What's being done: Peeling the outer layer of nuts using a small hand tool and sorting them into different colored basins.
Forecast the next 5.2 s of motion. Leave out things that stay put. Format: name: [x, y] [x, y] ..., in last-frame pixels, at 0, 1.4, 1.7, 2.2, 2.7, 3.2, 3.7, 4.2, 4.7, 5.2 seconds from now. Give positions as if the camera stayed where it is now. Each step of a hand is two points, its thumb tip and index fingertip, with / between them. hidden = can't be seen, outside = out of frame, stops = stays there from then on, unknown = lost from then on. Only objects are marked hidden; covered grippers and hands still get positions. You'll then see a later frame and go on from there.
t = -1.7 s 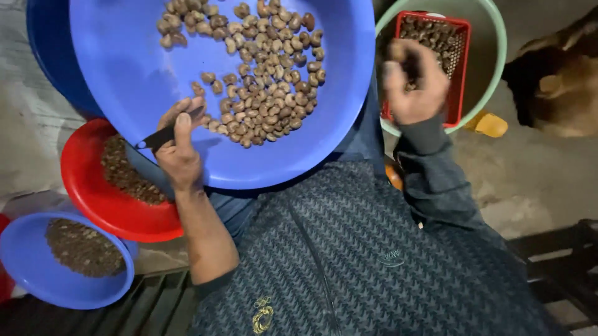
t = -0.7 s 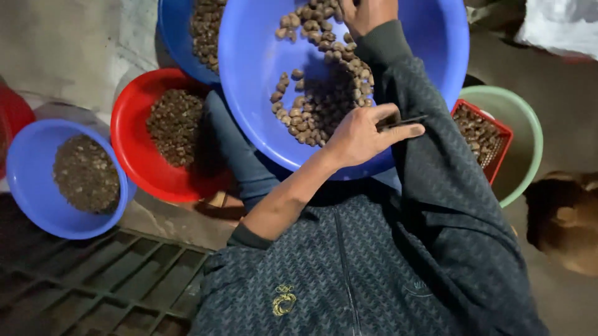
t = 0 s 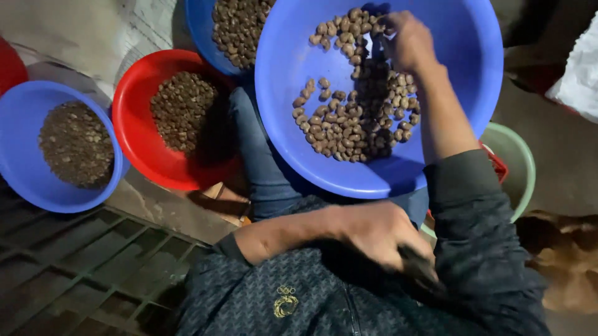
small black peeling knife: [420, 268] [329, 70] [324, 70] [323, 68] [322, 72] [326, 73] [329, 72] [325, 72] [318, 70] [316, 58]
brown cashew nut: hidden [355, 71] [354, 70] [354, 68] [360, 67] [360, 73] [365, 71] [365, 69] [526, 130] hidden
left hand: [412, 273]/[429, 269] [354, 66]/[357, 59] [352, 64]/[358, 59] [351, 65]/[355, 62] [348, 66]/[351, 60] [346, 70]/[348, 66] [350, 71]/[354, 62] [350, 70]/[357, 61] [342, 66]/[344, 60] [341, 56]/[341, 48]
right hand: [390, 36]/[388, 20] [361, 72]/[360, 60] [364, 73]/[361, 57] [360, 75]/[365, 58] [360, 76]/[367, 61] [354, 81]/[364, 67] [360, 80]/[374, 65] [366, 78]/[363, 73] [521, 134]/[522, 132] [520, 167]/[522, 163]

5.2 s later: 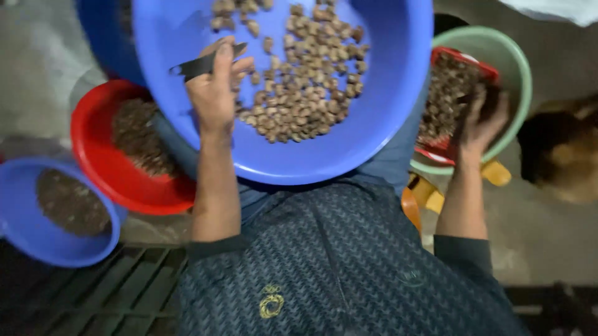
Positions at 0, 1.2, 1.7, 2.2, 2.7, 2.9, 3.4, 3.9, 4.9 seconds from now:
small black peeling knife: [204, 64] [189, 63] [201, 61] [210, 64] [211, 66] [213, 69] [213, 66] [215, 66] [209, 70]
brown cashew nut: hidden hidden [261, 42] [255, 46] [257, 48] [257, 48] [256, 47] [258, 47] [289, 50]
left hand: [227, 53]/[229, 41] [201, 48]/[202, 36] [220, 49]/[222, 37] [235, 53]/[240, 40] [236, 54]/[244, 47] [239, 55]/[246, 46] [238, 53]/[244, 44] [236, 52]/[243, 40] [233, 56]/[238, 46]
right hand: [480, 91]/[481, 86] [265, 55]/[258, 43] [262, 55]/[264, 47] [261, 56]/[255, 41] [267, 51]/[260, 47] [269, 48]/[262, 48] [261, 54]/[262, 45] [264, 52]/[263, 39] [293, 62]/[300, 49]

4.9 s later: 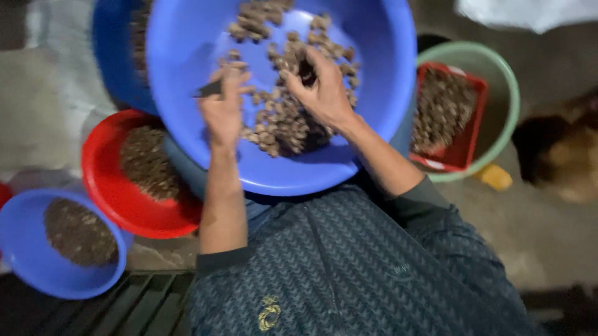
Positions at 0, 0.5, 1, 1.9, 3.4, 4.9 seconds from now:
small black peeling knife: [213, 88] [210, 78] [174, 89] [181, 87] [214, 82] [209, 77]
left hand: [234, 74]/[239, 65] [228, 66]/[232, 58] [183, 72]/[178, 56] [188, 67]/[195, 56] [234, 69]/[241, 56] [225, 68]/[229, 60]
right hand: [289, 76]/[295, 64] [455, 113]/[473, 105] [333, 40]/[331, 25] [238, 87]/[233, 81] [261, 58]/[252, 50] [437, 54]/[440, 47]

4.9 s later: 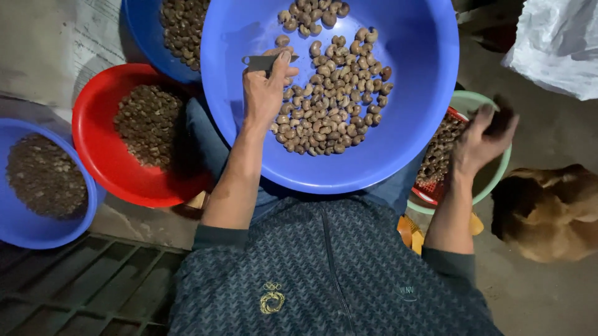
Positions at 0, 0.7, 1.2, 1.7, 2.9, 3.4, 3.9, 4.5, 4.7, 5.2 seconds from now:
small black peeling knife: [266, 62] [268, 65] [276, 66] [276, 70] [268, 68] [268, 58] [238, 56] [232, 56] [240, 54] [275, 64]
brown cashew nut: hidden hidden [309, 66] [311, 64] [345, 63] hidden hidden hidden hidden hidden
brown cashew nut: [282, 41] [282, 41] [282, 41] [282, 41] [282, 41] [282, 41] [282, 41] [286, 41] [287, 41] [313, 52]
left hand: [287, 58]/[291, 52] [285, 63]/[288, 54] [299, 63]/[304, 55] [301, 66]/[303, 53] [293, 63]/[298, 53] [292, 55]/[294, 49] [253, 43]/[254, 28] [247, 41]/[253, 30] [256, 39]/[263, 31] [297, 62]/[303, 55]
right hand: [484, 107]/[487, 102] [309, 73]/[311, 57] [311, 71]/[308, 55] [313, 72]/[311, 52] [355, 68]/[345, 54] [479, 150]/[482, 144] [431, 69]/[436, 53] [285, 53]/[281, 41] [289, 51]/[287, 41] [317, 61]/[316, 41]

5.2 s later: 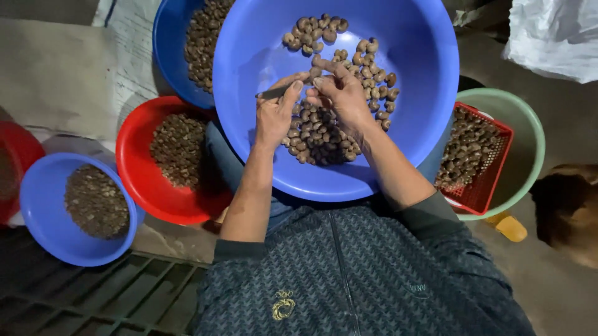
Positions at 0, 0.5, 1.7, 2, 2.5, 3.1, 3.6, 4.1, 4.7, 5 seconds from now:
brown cashew nut: [315, 73] [312, 82] [424, 89] hidden hidden hidden hidden hidden hidden hidden
brown cashew nut: hidden hidden [322, 64] [322, 64] [322, 64] [312, 75] [302, 86] [321, 84] [328, 93] [320, 90]
left hand: [299, 85]/[304, 78] [295, 84]/[302, 76] [294, 83]/[299, 78] [300, 82]/[302, 77] [294, 84]/[295, 79] [288, 86]/[292, 83] [299, 84]/[300, 79] [304, 85]/[310, 79] [302, 89]/[307, 84] [304, 88]/[309, 86]
right hand: [319, 81]/[317, 63] [311, 91]/[308, 71] [420, 102]/[424, 76] [487, 150]/[499, 132] [425, 83]/[433, 60] [317, 77]/[316, 68] [312, 89]/[306, 79] [324, 91]/[325, 71] [320, 100]/[334, 76] [314, 102]/[329, 76]

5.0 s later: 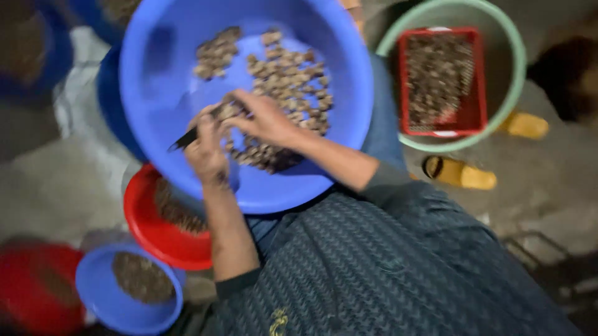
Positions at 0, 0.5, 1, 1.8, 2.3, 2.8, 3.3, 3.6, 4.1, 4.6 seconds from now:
small black peeling knife: [190, 136] [198, 131] [190, 132] [192, 132] [181, 141] [179, 142] [183, 138] stops
brown cashew nut: [224, 112] [228, 114] [243, 96] hidden hidden hidden hidden hidden hidden hidden
brown cashew nut: hidden hidden hidden hidden hidden hidden [227, 96] [214, 111] stops
left hand: [207, 119]/[213, 112] [211, 118]/[216, 109] [205, 118]/[210, 108] [204, 121]/[208, 113] [185, 127]/[191, 116] [182, 127]/[189, 116] [185, 123]/[193, 110] [195, 125]/[199, 114] stops
right hand: [226, 125]/[227, 95] [229, 118]/[226, 102] [244, 105]/[244, 90] [417, 76]/[419, 69] [230, 83]/[208, 70] [219, 99]/[210, 91] [230, 103]/[221, 94] [219, 114]/[214, 101] [217, 120]/[216, 107] [217, 121]/[219, 113]

